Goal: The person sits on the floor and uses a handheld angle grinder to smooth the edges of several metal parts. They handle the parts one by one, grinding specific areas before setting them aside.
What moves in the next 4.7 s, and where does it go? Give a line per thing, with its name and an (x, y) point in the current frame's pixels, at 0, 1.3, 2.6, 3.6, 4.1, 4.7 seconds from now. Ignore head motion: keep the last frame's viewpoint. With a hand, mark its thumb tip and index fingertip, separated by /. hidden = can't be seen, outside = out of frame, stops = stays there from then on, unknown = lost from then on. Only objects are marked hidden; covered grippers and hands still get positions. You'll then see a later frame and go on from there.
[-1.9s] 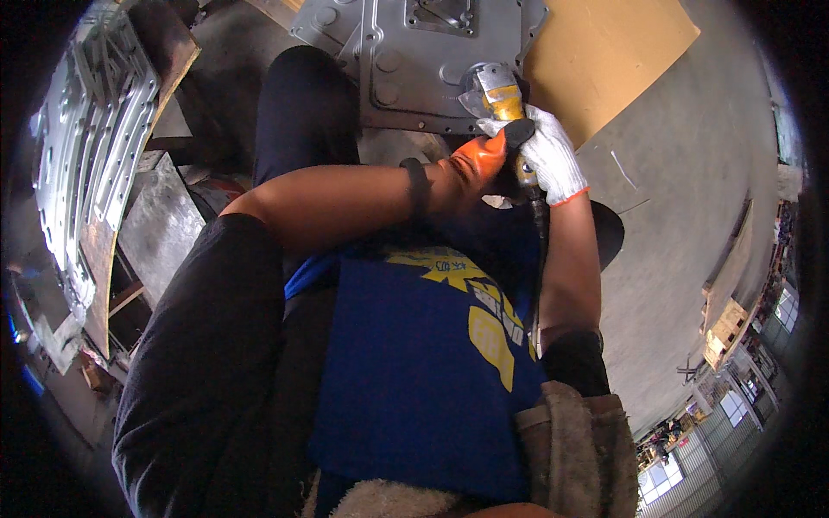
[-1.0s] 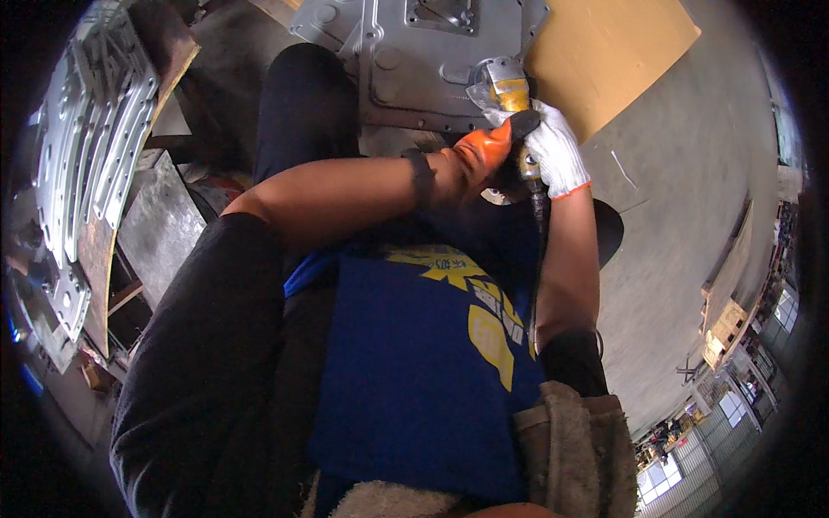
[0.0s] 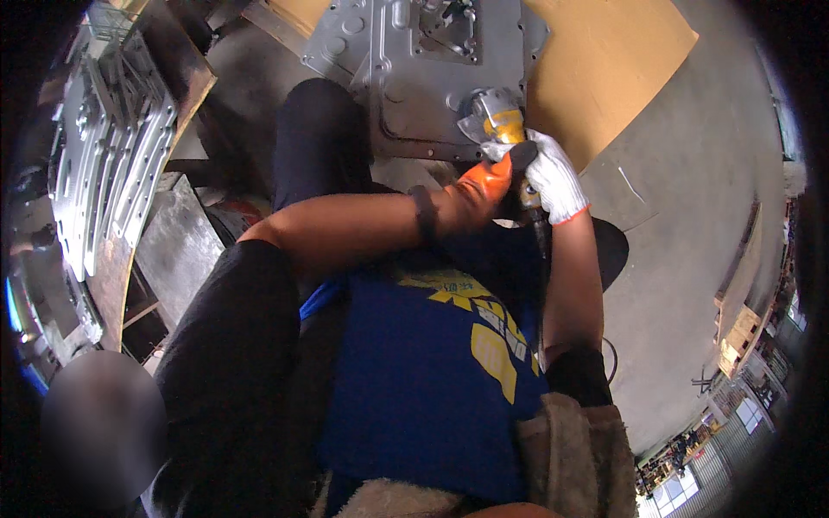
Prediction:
yellow angle grinder: (510, 140) (594, 138) (588, 110) (594, 99) (574, 82) (554, 69)
gray cast metal plate: (447, 67) (449, 53) outside (191, 43) outside outside
left hand: (523, 146)/(541, 161) (436, 35)/(418, 6) outside outside/(153, 14) (552, 101)/(553, 95) (567, 75)/(563, 86)
right hand: (497, 143)/(495, 140) (593, 127)/(576, 129) (599, 99)/(592, 93) (600, 92)/(593, 87) (569, 78)/(565, 79) (541, 71)/(541, 68)

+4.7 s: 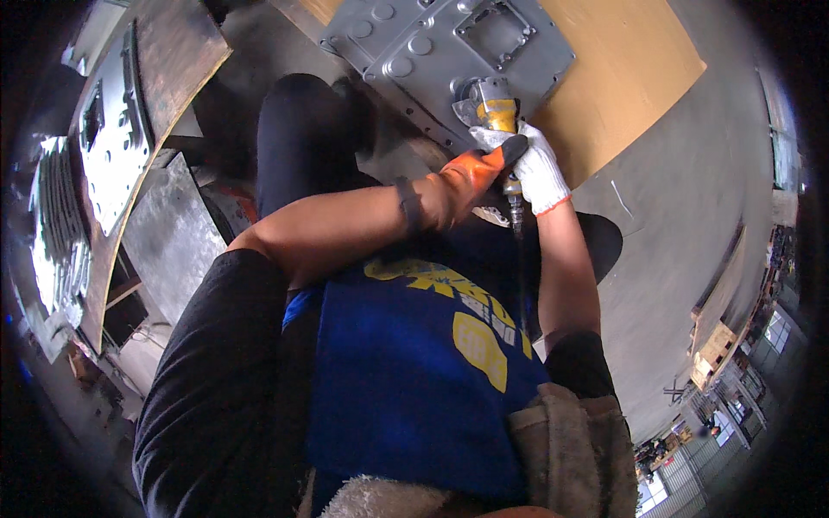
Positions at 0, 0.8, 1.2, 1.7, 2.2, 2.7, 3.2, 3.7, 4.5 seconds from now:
yellow angle grinder: (501, 127) (508, 136) (509, 133) (504, 122) (518, 133) (514, 124) (518, 128) (520, 131) (519, 139)
left hand: (516, 140)/(518, 151) (526, 150)/(523, 161) (526, 147)/(524, 159) (521, 130)/(521, 145) (532, 145)/(530, 162) (531, 137)/(532, 150) (536, 141)/(529, 159) (529, 143)/(534, 153) (533, 161)/(530, 171)
right hand: (479, 133)/(484, 124) (486, 142)/(488, 132) (488, 138)/(488, 128) (485, 127)/(485, 126) (497, 136)/(499, 131) (500, 133)/(499, 129) (500, 132)/(501, 129) (499, 136)/(501, 129) (497, 142)/(498, 131)

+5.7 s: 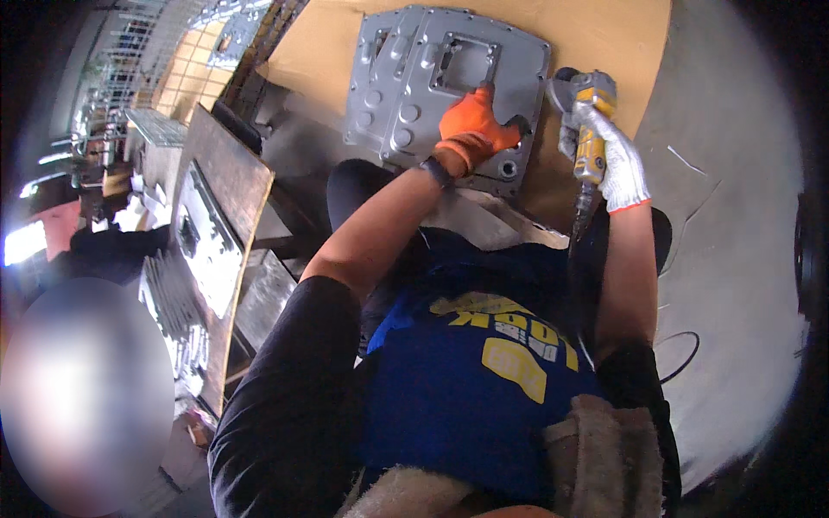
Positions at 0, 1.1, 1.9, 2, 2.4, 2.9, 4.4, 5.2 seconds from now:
yellow angle grinder: (591, 123) (629, 122) (624, 126) (623, 118) (634, 128) (625, 121) (614, 125) (546, 131)
gray cast metal plate: (469, 101) (414, 128) (218, 235) (210, 245) (192, 233) stops
gray cast metal plate: (378, 80) (378, 80) (378, 80) (378, 80) (378, 80) (378, 80) (423, 71) (451, 75)
left hand: (519, 124)/(488, 93) (444, 83)/(409, 83) (194, 224)/(185, 224) (182, 207)/(173, 204) (271, 210)/(264, 180) (491, 484)/(520, 458) (446, 147)/(451, 133) (551, 135)/(583, 150)
right hand: (583, 108)/(575, 110) (635, 101)/(627, 99) (628, 101)/(619, 97) (625, 95)/(615, 94) (629, 104)/(622, 101) (618, 99)/(613, 99) (603, 111)/(596, 113) (529, 132)/(534, 134)

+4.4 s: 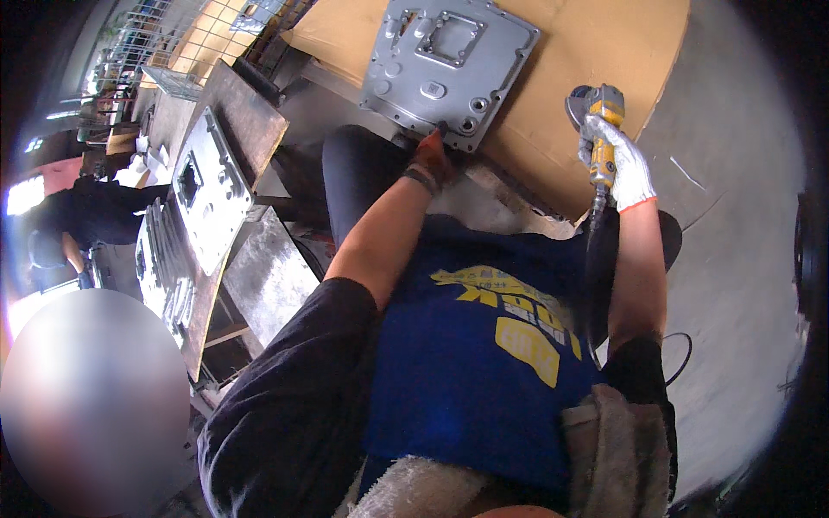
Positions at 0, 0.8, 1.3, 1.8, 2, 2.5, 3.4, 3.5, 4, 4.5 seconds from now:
yellow angle grinder: (602, 133) (545, 130) (529, 112) (522, 107) (513, 109) (523, 112) (510, 108) (522, 109) (528, 112) (528, 114)
gray cast metal plate: (447, 67) (475, 75) stops
left hand: (455, 135)/(461, 124) (549, 131)/(574, 149) (529, 98)/(552, 118) (527, 102)/(543, 125) (520, 100)/(540, 124) (528, 107)/(546, 138) (524, 98)/(536, 131) (527, 101)/(540, 131) (533, 107)/(550, 134) (538, 111)/(550, 138)
right hand: (594, 121)/(589, 122) (532, 129)/(534, 132) (524, 112)/(524, 120) (510, 102)/(517, 114) (507, 104)/(510, 112) (515, 107)/(518, 119) (503, 102)/(502, 111) (511, 106)/(511, 116) (518, 109)/(524, 119) (517, 113)/(527, 123)

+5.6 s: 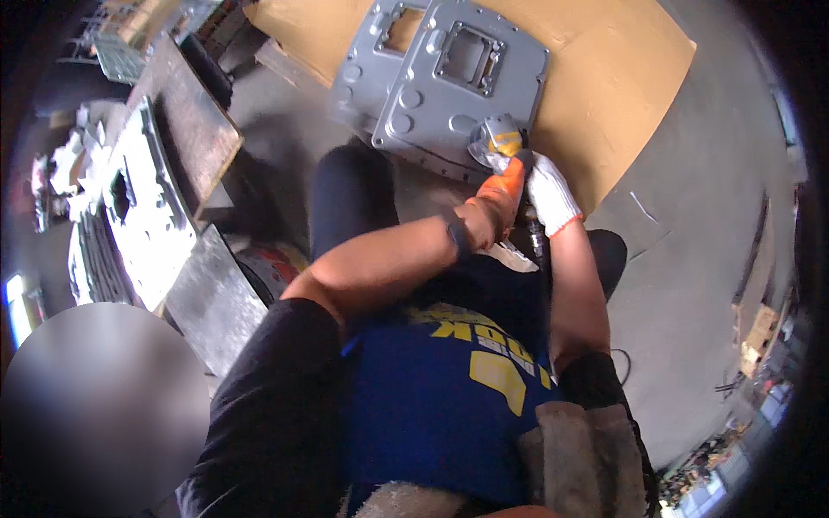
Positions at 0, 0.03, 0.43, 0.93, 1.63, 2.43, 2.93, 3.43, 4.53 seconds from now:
yellow angle grinder: (512, 157) (515, 158) (591, 164) (617, 173) (611, 177) (620, 176) (599, 165) (589, 159) (601, 188)
gray cast metal plate: (464, 93) (464, 93) (464, 93) (452, 92) (461, 90) (418, 117) (161, 193) (146, 201) (146, 201)
gray cast metal plate: (373, 62) (373, 62) (373, 62) (373, 62) (373, 62) (373, 62) (373, 62) (373, 62) (465, 98)
left hand: (522, 159)/(521, 182) (525, 161)/(521, 184) (512, 95)/(483, 78) (430, 38)/(409, 42) (497, 96)/(464, 83) (466, 61)/(424, 58) (146, 147)/(144, 160) (179, 98)/(172, 85) (423, 143)/(430, 156)
right hand: (505, 157)/(504, 161) (508, 160)/(508, 164) (597, 148)/(580, 149) (625, 159)/(607, 163) (616, 158)/(599, 161) (628, 158)/(620, 150) (606, 148)/(594, 140) (594, 143)/(583, 142) (598, 182)/(589, 177)

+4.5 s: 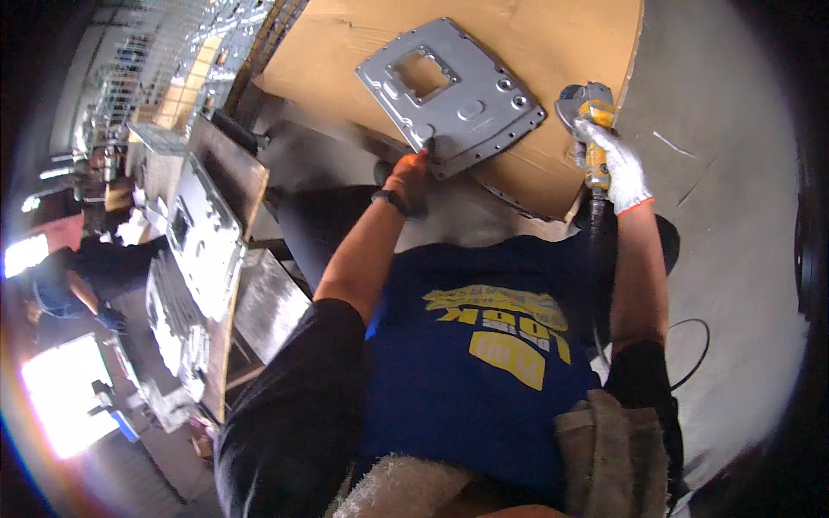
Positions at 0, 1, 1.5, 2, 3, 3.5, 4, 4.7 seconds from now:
yellow angle grinder: (595, 132) (539, 129) (513, 125) (518, 126) (516, 129) (531, 123) (523, 121) (521, 126)
gray cast metal plate: (447, 97) (464, 110) stops
left hand: (426, 148)/(438, 158) (560, 127)/(569, 143) (525, 113)/(552, 143) (538, 122)/(552, 153) (545, 174)/(537, 149) (560, 202)/(546, 142) (556, 191)/(534, 138) (560, 195)/(543, 145)
right hand: (586, 125)/(582, 127) (522, 140)/(535, 134) (510, 135)/(527, 137) (514, 129)/(520, 133) (533, 117)/(524, 126) (544, 125)/(541, 127) (537, 113)/(529, 126) (535, 122)/(528, 126)

